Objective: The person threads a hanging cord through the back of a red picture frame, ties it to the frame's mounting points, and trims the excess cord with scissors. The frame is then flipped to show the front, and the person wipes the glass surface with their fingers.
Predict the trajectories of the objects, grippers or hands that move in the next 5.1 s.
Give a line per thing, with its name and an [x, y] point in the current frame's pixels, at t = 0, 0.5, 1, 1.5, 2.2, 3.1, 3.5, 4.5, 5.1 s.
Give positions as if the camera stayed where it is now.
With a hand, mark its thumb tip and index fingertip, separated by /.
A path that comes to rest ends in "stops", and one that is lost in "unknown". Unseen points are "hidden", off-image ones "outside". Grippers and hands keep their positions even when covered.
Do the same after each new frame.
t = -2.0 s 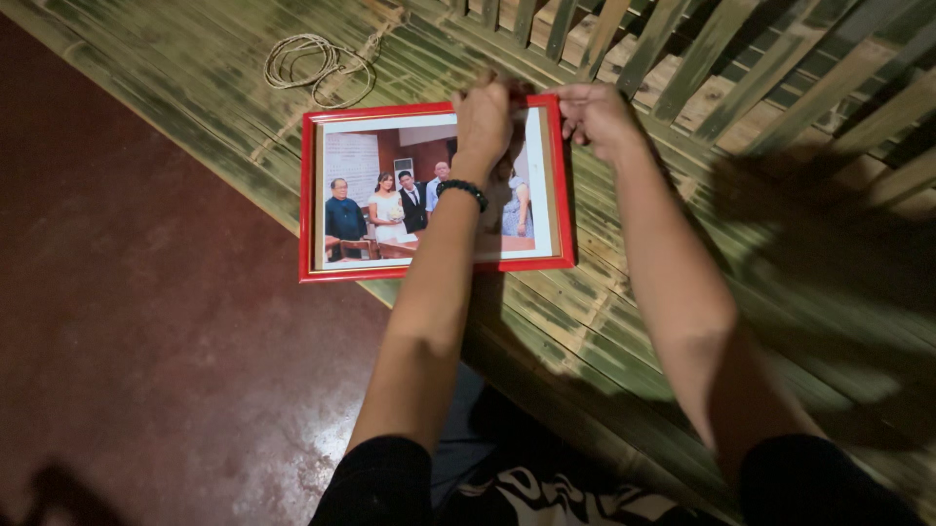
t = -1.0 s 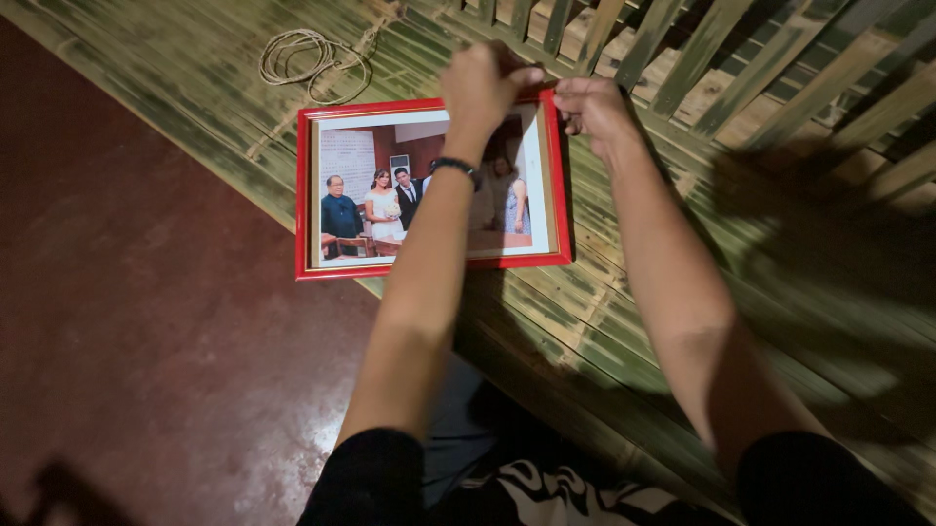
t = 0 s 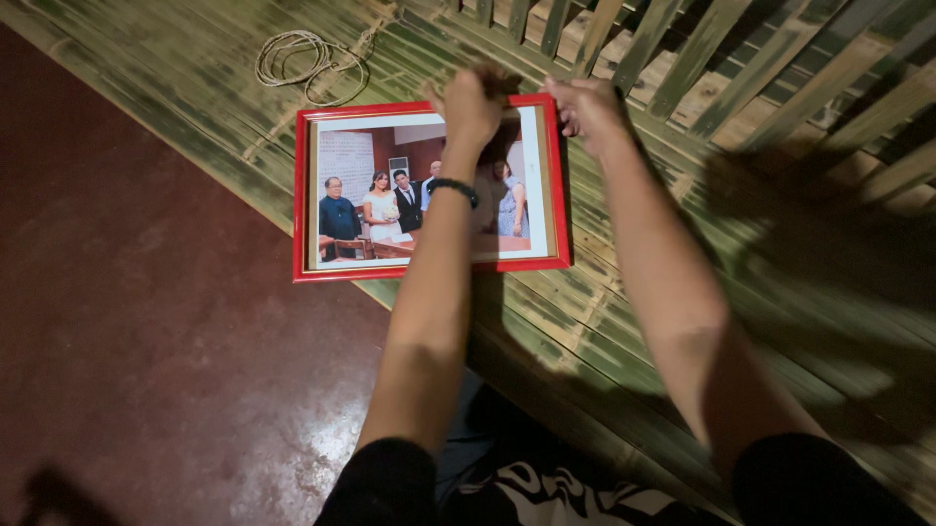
left hand: [496, 93]/[497, 80] [491, 107]/[499, 88] [494, 106]/[505, 86] [529, 89]/[513, 76] [535, 87]/[521, 79] [488, 77]/[491, 72] [493, 90]/[490, 95] stops
right hand: [547, 85]/[544, 100] [542, 88]/[545, 95] [555, 87]/[539, 90] [550, 92]/[540, 85] [550, 91]/[544, 86] [555, 88]/[543, 84] [539, 88]/[540, 85] [533, 97]/[539, 97] [544, 94]/[542, 98]

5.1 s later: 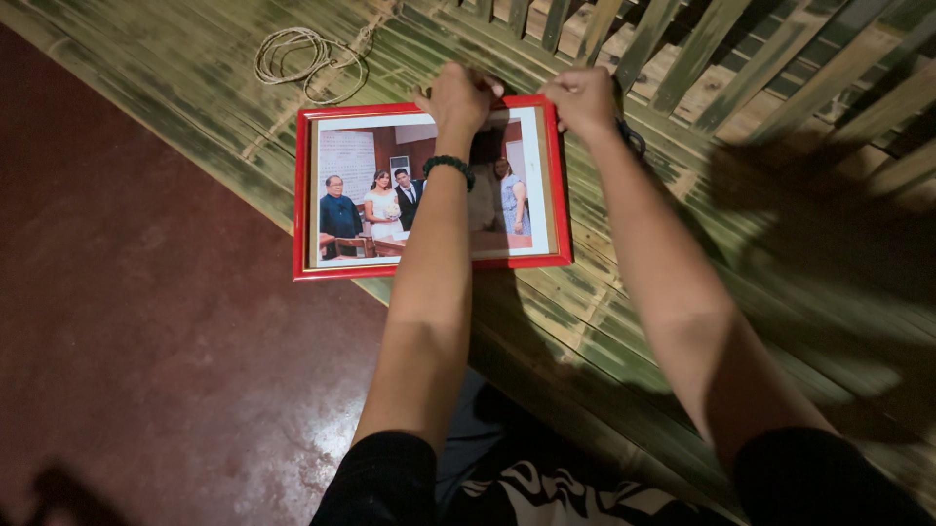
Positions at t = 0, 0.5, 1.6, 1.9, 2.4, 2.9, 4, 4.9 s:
left hand: [494, 90]/[491, 90] [532, 80]/[513, 75] [501, 86]/[484, 88] [500, 87]/[485, 93] [498, 85]/[484, 88] [535, 88]/[521, 68] [580, 189]/[559, 144] [585, 199]/[584, 220]
right hand: [548, 90]/[546, 94] [559, 91]/[544, 80] [541, 92]/[547, 92] [542, 92]/[545, 94] [564, 80]/[552, 87] [557, 88]/[549, 82] [551, 92]/[552, 84] [549, 82]/[556, 62]

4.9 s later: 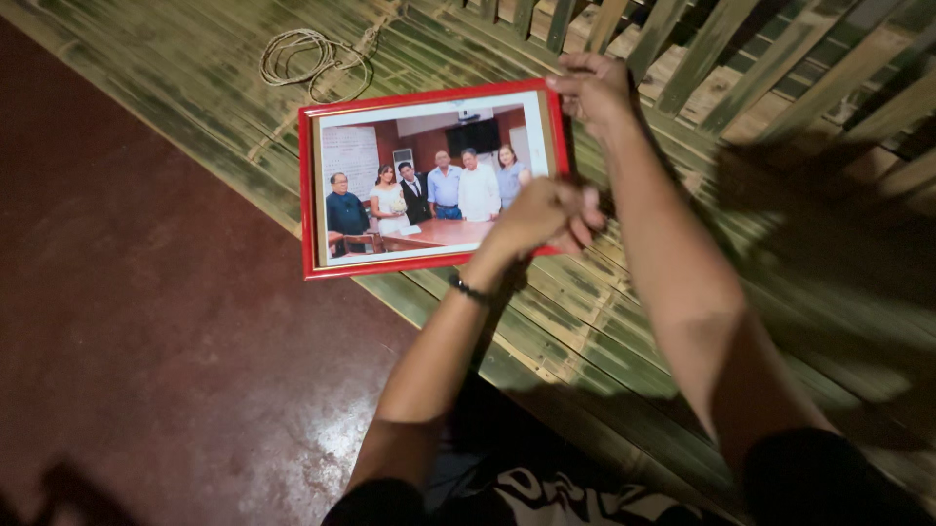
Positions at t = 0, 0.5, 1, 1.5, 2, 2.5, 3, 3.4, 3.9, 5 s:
left hand: [589, 197]/[588, 218] [502, 43]/[491, 22] [514, 57]/[508, 58] [508, 75]/[513, 70] [505, 106]/[500, 76] [505, 114]/[505, 79] [499, 103]/[500, 73] [498, 111]/[504, 78] [488, 109]/[502, 77] [487, 109]/[503, 79]
right hand: [552, 81]/[559, 62] [555, 50]/[561, 24] [562, 126]/[566, 84] [558, 144]/[562, 96] [558, 155]/[553, 126] [540, 132]/[564, 96] [547, 154]/[567, 101] [555, 172]/[557, 161] [560, 110]/[552, 86] [527, 119]/[534, 73]

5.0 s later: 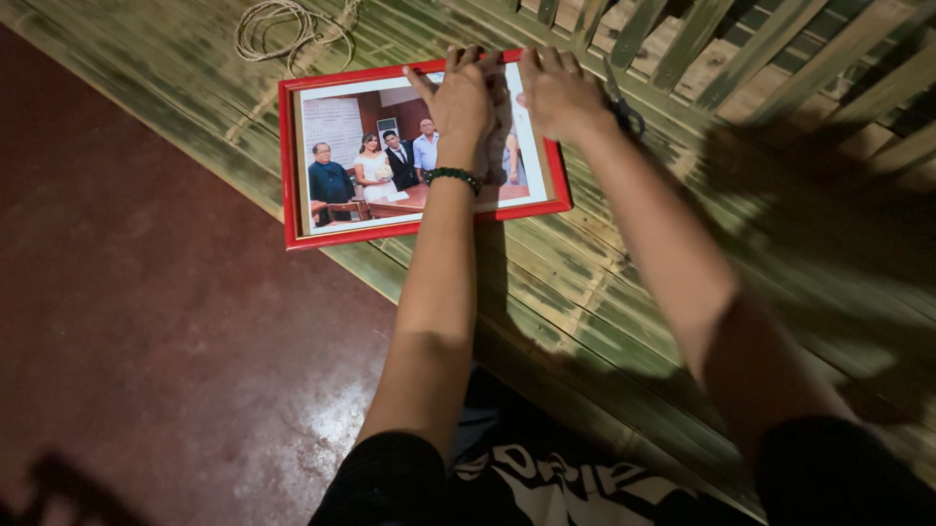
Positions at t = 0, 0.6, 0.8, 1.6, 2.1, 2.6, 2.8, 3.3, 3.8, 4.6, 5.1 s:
left hand: [479, 86]/[495, 54] [480, 90]/[490, 63] [486, 92]/[489, 88] [495, 107]/[492, 79] [488, 107]/[489, 80] [500, 117]/[501, 99] [558, 188]/[543, 168] [565, 107]/[550, 106] [478, 125]/[473, 102] [471, 121]/[467, 99] [517, 127]/[496, 87]
right hand: [520, 95]/[527, 47] [552, 120]/[573, 131] [578, 66]/[574, 57] [549, 153]/[559, 147] [569, 112]/[534, 74] [577, 116]/[553, 105] [542, 98]/[544, 74] [543, 87]/[543, 66] [549, 84]/[543, 69] [572, 115]/[519, 81] [554, 95]/[535, 77]

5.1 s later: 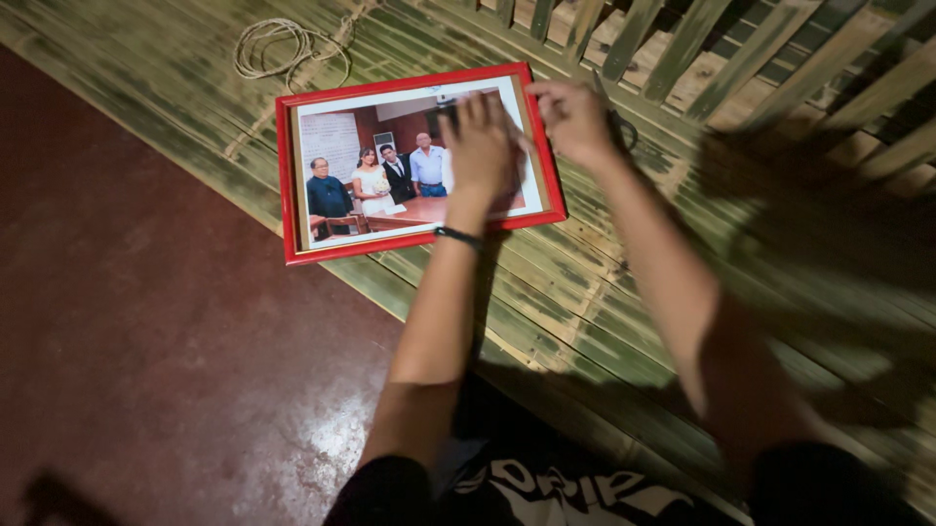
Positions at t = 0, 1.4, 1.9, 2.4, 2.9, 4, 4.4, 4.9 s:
left hand: [515, 141]/[494, 102] [522, 158]/[510, 124] [515, 131]/[511, 134] [504, 111]/[497, 118] [654, 199]/[619, 196] [518, 156]/[497, 137] stops
right hand: [550, 110]/[532, 93] [571, 160]/[546, 162] [569, 129]/[542, 106] [577, 113]/[572, 114] [572, 110]/[527, 88] [536, 131]/[546, 115] [526, 90]/[543, 80] [561, 224]/[564, 200]

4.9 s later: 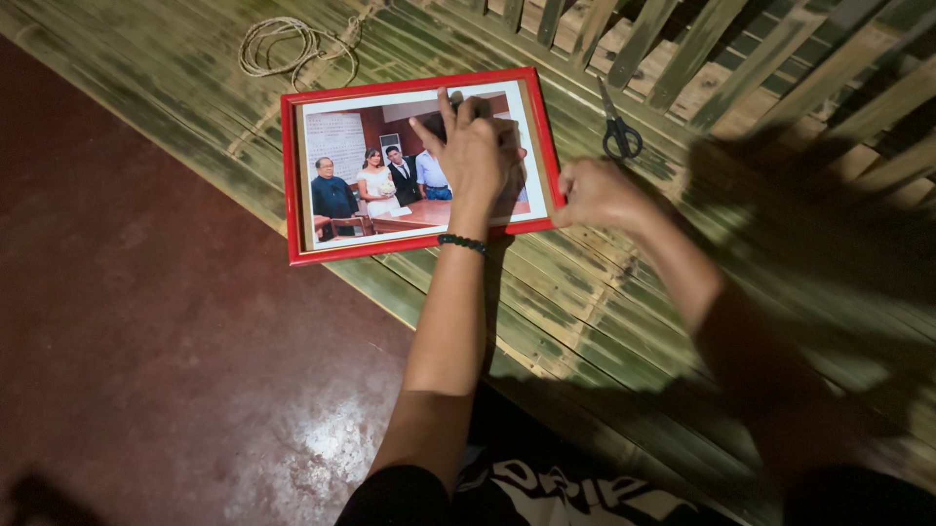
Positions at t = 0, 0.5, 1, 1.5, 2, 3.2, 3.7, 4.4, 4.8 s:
left hand: [515, 155]/[503, 135] [514, 153]/[505, 136] [515, 155]/[503, 137] [506, 147]/[495, 129] [514, 151]/[504, 127] [492, 125]/[499, 107] [591, 203]/[574, 165] [583, 220]/[584, 203] [362, 119]/[348, 109]
right hand: [563, 224]/[567, 199] [531, 115]/[551, 103] [529, 111]/[546, 104] [559, 203]/[566, 200] [567, 84]/[590, 112] [587, 175]/[544, 184] [534, 139]/[532, 81] [532, 168]/[520, 71] [527, 160]/[524, 75]

